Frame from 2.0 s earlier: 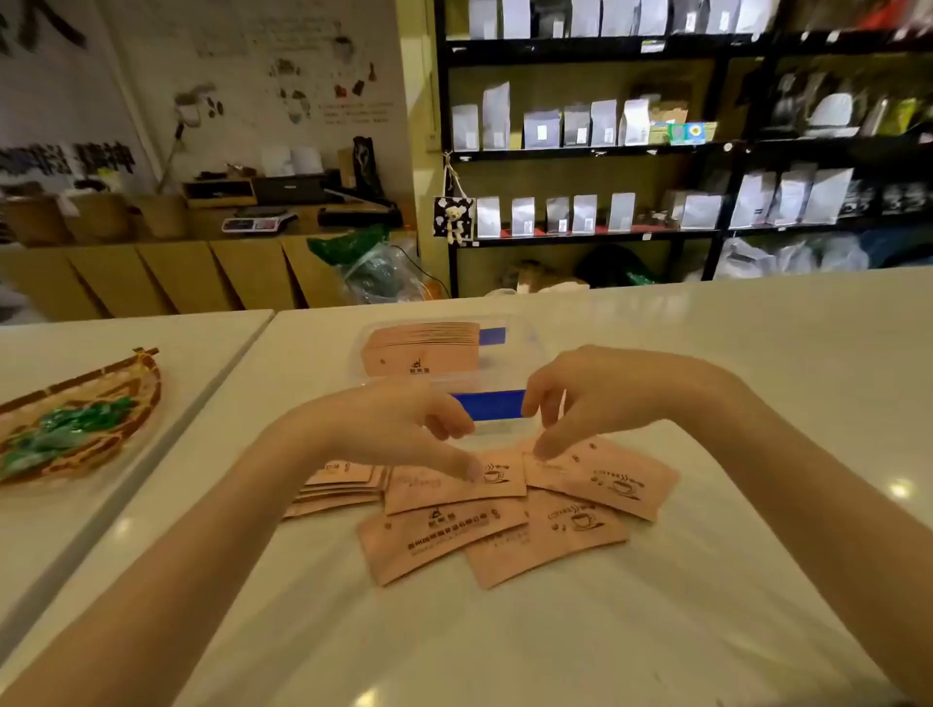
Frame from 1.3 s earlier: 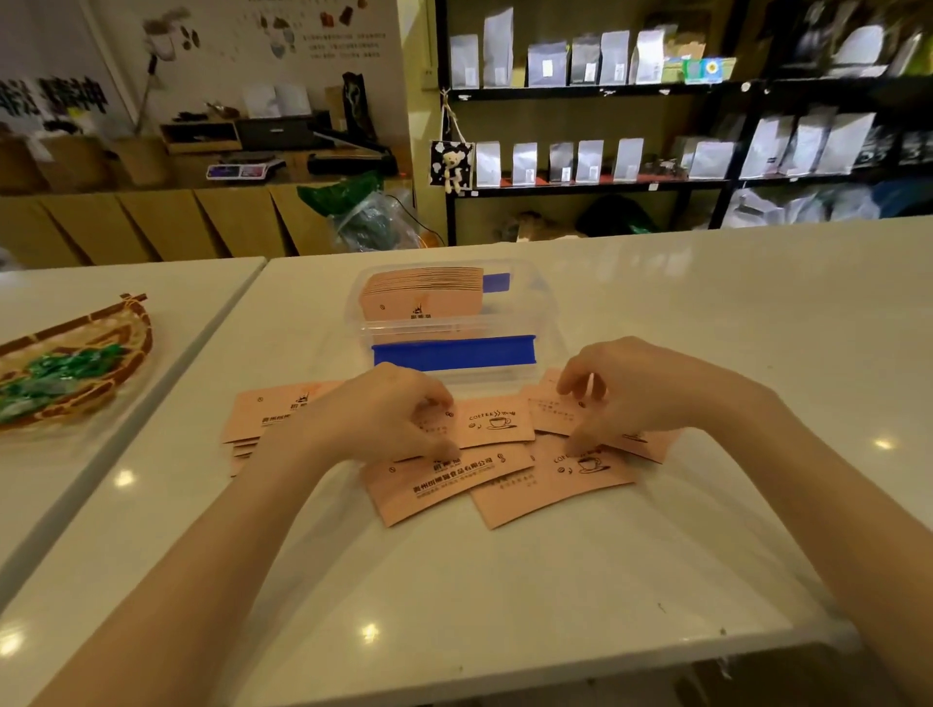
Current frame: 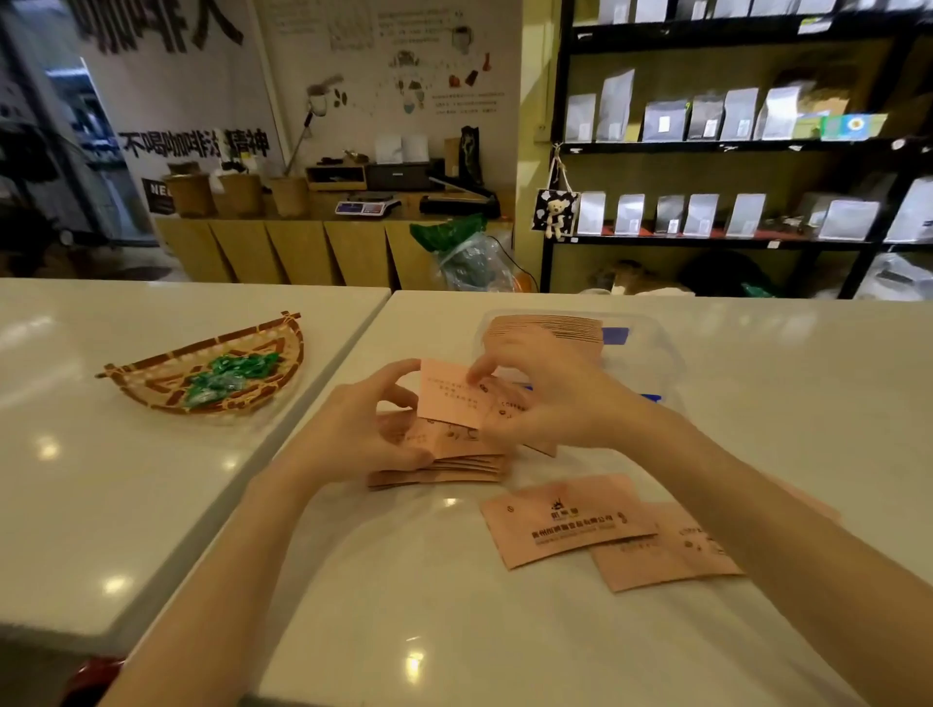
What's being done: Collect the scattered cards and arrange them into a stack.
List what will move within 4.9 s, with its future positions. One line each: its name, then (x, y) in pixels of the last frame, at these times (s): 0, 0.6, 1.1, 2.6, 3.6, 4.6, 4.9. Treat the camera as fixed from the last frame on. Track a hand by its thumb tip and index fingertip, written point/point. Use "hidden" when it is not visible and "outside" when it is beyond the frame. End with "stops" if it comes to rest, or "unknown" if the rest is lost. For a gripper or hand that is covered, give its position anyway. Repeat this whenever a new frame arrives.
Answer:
brown card with cup drawing: (483, 405) (444, 432) (433, 434) hidden hidden hidden hidden
brown card with cup drawing: (795, 499) (795, 499) (795, 499) (649, 368) (461, 427) (466, 431) hidden
brown card with logo text: (567, 519) (567, 519) (567, 519) (469, 417) hidden hidden hidden
brown card with cup drawing: (671, 547) (671, 547) (671, 547) (671, 547) (671, 547) (660, 530) (584, 449)
left hand: (436, 457)/(436, 358) (440, 469)/(433, 393) (610, 537)/(599, 437) (472, 450)/(456, 371) (465, 459)/(446, 388) (679, 570)/(652, 485) (588, 484)/(585, 411)
right hand: (474, 430)/(457, 381) (447, 457)/(434, 419) (620, 450)/(608, 410) (629, 393)/(624, 329) (496, 440)/(486, 380) (698, 579)/(663, 495) (630, 499)/(607, 427)

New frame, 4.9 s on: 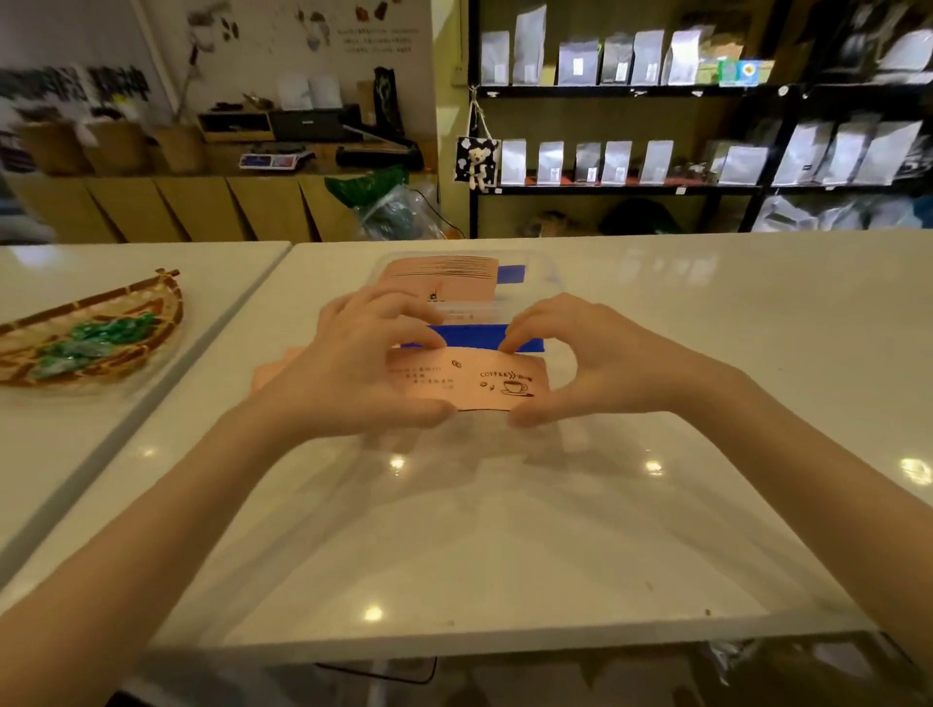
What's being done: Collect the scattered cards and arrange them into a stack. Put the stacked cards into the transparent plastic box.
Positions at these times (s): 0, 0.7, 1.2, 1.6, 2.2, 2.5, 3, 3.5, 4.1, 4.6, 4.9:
stack of brown paper cards: (274, 376) (274, 376) (286, 369) (284, 360) (269, 365) (310, 342) (454, 352) (469, 355) (467, 344) stops
brown card with cup drawing: (466, 379) (328, 378) hidden hidden hidden hidden hidden hidden hidden hidden hidden
left hand: (458, 407)/(462, 341) (311, 406)/(319, 349) (311, 387)/(326, 347) (303, 410)/(320, 381) (306, 417)/(317, 355) (356, 401)/(365, 353) (464, 399)/(474, 351) (446, 416)/(441, 346) (470, 409)/(451, 344) (464, 412)/(448, 343) (437, 392)/(435, 344)
right hand: (499, 417)/(484, 355) (348, 401)/(352, 349) (338, 376)/(322, 328) (333, 392)/(337, 361) (330, 402)/(339, 364) (382, 393)/(384, 351) (494, 399)/(487, 353) (522, 429)/(504, 363) (501, 410)/(507, 338) (505, 402)/(502, 345) (521, 395)/(518, 339)

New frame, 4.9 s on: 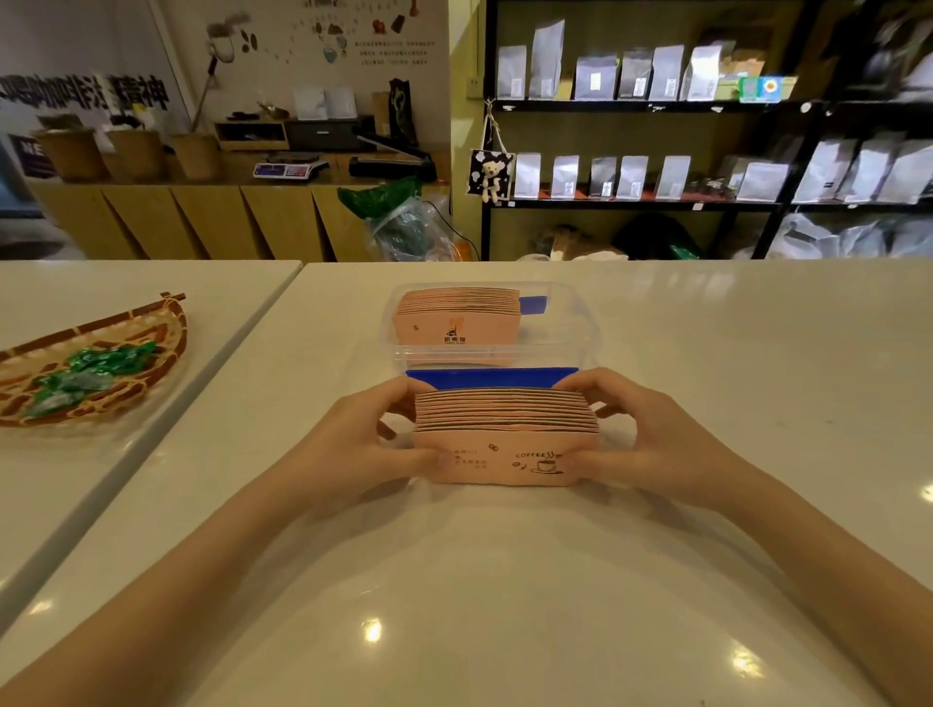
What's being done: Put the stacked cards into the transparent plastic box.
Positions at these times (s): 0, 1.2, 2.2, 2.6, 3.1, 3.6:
stack of brown paper cards: (506, 436) (460, 316) (460, 335) stops
left hand: (456, 448)/(455, 396) (417, 321)/(415, 295) (413, 342)/(412, 303) (410, 342)/(406, 308) stops
right hand: (549, 456)/(546, 391) (495, 311)/(490, 284) (489, 336)/(489, 306) (511, 344)/(521, 329) (511, 341)/(526, 333) (510, 341)/(521, 339)

